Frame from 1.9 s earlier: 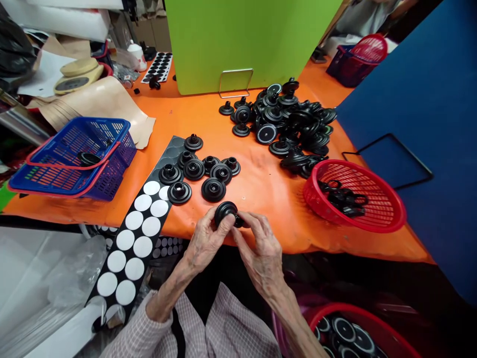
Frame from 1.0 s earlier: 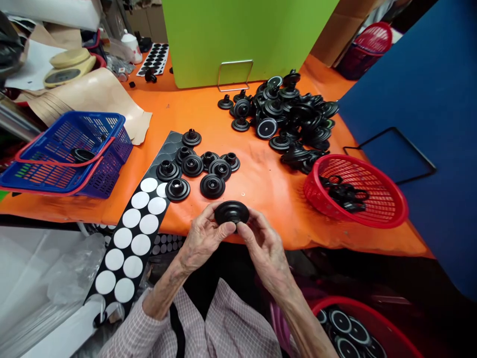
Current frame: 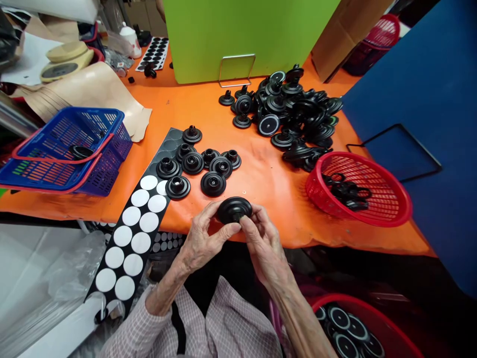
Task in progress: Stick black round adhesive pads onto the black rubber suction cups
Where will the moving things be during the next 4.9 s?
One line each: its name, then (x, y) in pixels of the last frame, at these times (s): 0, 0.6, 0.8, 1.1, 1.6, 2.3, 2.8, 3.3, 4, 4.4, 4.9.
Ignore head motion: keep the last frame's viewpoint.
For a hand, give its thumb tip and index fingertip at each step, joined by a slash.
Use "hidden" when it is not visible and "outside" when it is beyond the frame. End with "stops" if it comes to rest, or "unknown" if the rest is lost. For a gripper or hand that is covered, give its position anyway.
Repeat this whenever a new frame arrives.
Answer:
black rubber suction cup: (234, 210) (231, 211) (226, 214) (227, 212) (227, 213) (239, 200) (230, 178) stops
black rubber suction cup: (192, 134) (192, 134) (192, 134) (192, 134) (192, 134) (192, 134) (192, 134) (194, 136) (220, 198) (222, 213) (229, 214)
small black screw cap: (236, 216) (235, 221) (248, 230) (243, 221) (239, 220) hidden hidden (223, 182) stops
small black screw cap: hidden hidden hidden hidden hidden hidden hidden hidden (264, 208) (259, 213) (244, 222)
left hand: (238, 225)/(236, 207) (231, 208)/(237, 209) (227, 203)/(233, 210) (229, 207)/(235, 205) (239, 219)/(236, 205) (242, 196)/(238, 193) (225, 168)/(223, 163) (199, 136)/(198, 132) (221, 190)/(218, 185) (227, 214)/(221, 201) (239, 220)/(232, 203)
right hand: (240, 217)/(240, 211) (231, 227)/(230, 209) (239, 230)/(237, 209) (236, 224)/(237, 212) (238, 228)/(241, 204) (271, 205)/(261, 197) (317, 173)/(323, 176) unknown

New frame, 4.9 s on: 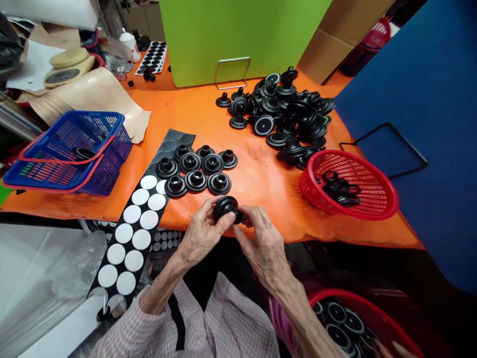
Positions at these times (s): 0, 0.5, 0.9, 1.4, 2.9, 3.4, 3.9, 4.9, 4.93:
black rubber suction cup: (226, 210) (228, 210) (225, 203) (233, 207) (236, 176) stops
black rubber suction cup: hidden hidden hidden hidden (235, 213) (232, 206) (227, 204) (218, 203) (219, 203)
black rubber suction cup: hidden hidden hidden hidden hidden hidden (239, 205) (267, 178) (267, 178)
small black screw cap: (239, 217) (233, 219) (230, 211) hidden (242, 175) stops
left hand: (234, 214)/(229, 199) (234, 221)/(230, 199) (235, 218)/(229, 201) (239, 212)/(238, 201) (227, 200)/(234, 202) (224, 201)/(232, 194) (221, 199)/(231, 194) (211, 193)/(217, 193) (212, 193)/(218, 194)
right hand: (237, 223)/(233, 211) (233, 219)/(236, 211) (237, 214)/(235, 199) (241, 211)/(238, 205) (235, 218)/(241, 204) (226, 214)/(235, 196) (229, 199)/(238, 192) (309, 173)/(301, 174) (300, 179)/(292, 179)

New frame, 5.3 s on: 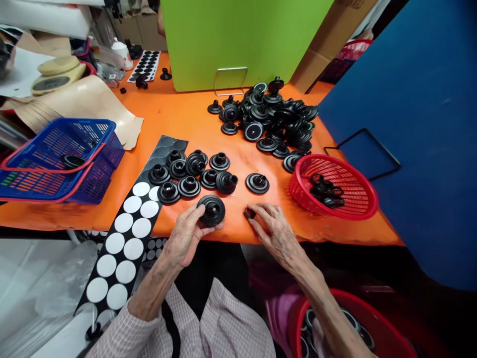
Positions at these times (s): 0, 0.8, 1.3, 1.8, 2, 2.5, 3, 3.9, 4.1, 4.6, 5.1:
black rubber suction cup: (211, 211) (215, 213) (216, 212) (203, 191) stops
black rubber suction cup: (257, 183) (257, 183) (257, 183) (252, 196) (228, 212) (219, 213) (216, 216) (220, 214) (221, 214) (226, 209) (224, 213)
small black screw cap: (250, 213) (227, 217) (216, 204) (204, 191) (203, 192) (203, 192) (203, 192) (203, 192) hidden hidden hidden
small black screw cap: hidden hidden hidden hidden hidden hidden (252, 211) (232, 222) (230, 223) (232, 220) (233, 223)
left hand: (209, 205)/(214, 207) (225, 218)/(223, 207) (222, 219)/(219, 205) (217, 201)/(206, 192) (230, 205)/(231, 204) (217, 202)/(223, 205) (217, 206)/(222, 207) (229, 216)/(227, 206) (230, 218)/(228, 206) (231, 219)/(228, 202) (229, 220)/(228, 208)
right hand: (249, 217)/(244, 207) (231, 223)/(229, 206) (226, 217)/(225, 207) (258, 195)/(252, 192) (264, 203)/(256, 195) (313, 173)/(309, 170) (251, 210)/(246, 202) (233, 227)/(228, 210) (235, 223)/(234, 205) (234, 223)/(233, 204) (229, 222)/(233, 212)

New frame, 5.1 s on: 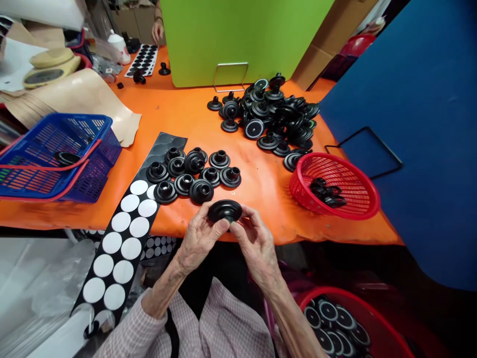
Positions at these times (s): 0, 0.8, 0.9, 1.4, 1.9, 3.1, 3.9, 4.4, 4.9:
black rubber suction cup: (224, 212) (220, 210) (222, 212) (226, 210) (225, 215) (231, 197) (232, 189) stops
black rubber suction cup: hidden hidden hidden hidden hidden (257, 154) (222, 213) (216, 216) (222, 214)
small black screw cap: (234, 222) (236, 229) (249, 225) (240, 219) (230, 227) (235, 172) (233, 186) stops
small black screw cap: hidden hidden hidden hidden hidden hidden hidden (256, 209) (236, 218)
left hand: (230, 219)/(228, 207) (223, 207)/(226, 208) (222, 204)/(225, 206) (230, 211)/(233, 204) (231, 218)/(231, 208) (240, 178)/(233, 173) (228, 204)/(229, 209) (220, 212)/(223, 212) (228, 214)/(231, 208)
right hand: (229, 221)/(233, 211) (235, 232)/(230, 216) (242, 230)/(237, 213) (235, 223)/(233, 213) (234, 221)/(233, 209) (262, 155)/(260, 157) (315, 167)/(319, 176) (258, 216)/(254, 204) (234, 225)/(234, 214)

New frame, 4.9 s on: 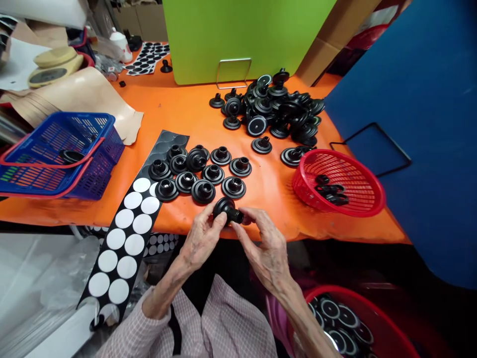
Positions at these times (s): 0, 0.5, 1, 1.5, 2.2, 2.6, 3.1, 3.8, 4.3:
black rubber suction cup: (224, 212) (231, 211) (225, 164) (225, 167) stops
black rubber suction cup: (262, 145) (262, 145) (262, 145) (242, 177) (219, 216) (218, 215) (224, 213) (228, 210) (231, 207)
small black screw cap: hidden hidden hidden hidden hidden (261, 210) (238, 218) stops
left hand: (230, 212)/(233, 206) (237, 221)/(236, 208) (239, 164)/(231, 151) (241, 185)/(241, 183) (222, 205)/(225, 209) (221, 208)/(223, 207) (229, 212)/(231, 207) (236, 220)/(234, 202) (228, 218)/(223, 203)
right hand: (236, 223)/(237, 211) (235, 219)/(235, 217) (279, 137)/(273, 138) (257, 170)/(254, 171) (316, 170)/(319, 177) (261, 213)/(254, 206) (237, 225)/(232, 211) (236, 218)/(236, 207) (233, 222)/(238, 201)

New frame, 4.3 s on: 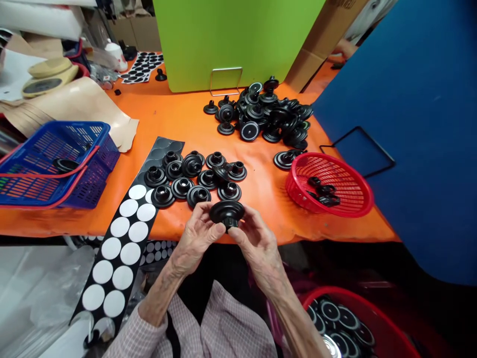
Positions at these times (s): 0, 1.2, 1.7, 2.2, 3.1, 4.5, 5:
black rubber suction cup: (284, 160) (270, 153) (224, 224) (216, 234) (200, 252) (206, 242) (201, 237)
small black screw cap: hidden hidden hidden hidden (235, 240) hidden (205, 254)
left hand: (223, 223)/(219, 209) (235, 177)/(235, 181) (223, 209)/(229, 218) (217, 222)/(223, 226) (205, 255)/(209, 245) (211, 261)/(210, 240) (204, 250)/(203, 233)
right hand: (229, 227)/(233, 206) (271, 155)/(267, 155) (306, 169)/(319, 173) unknown

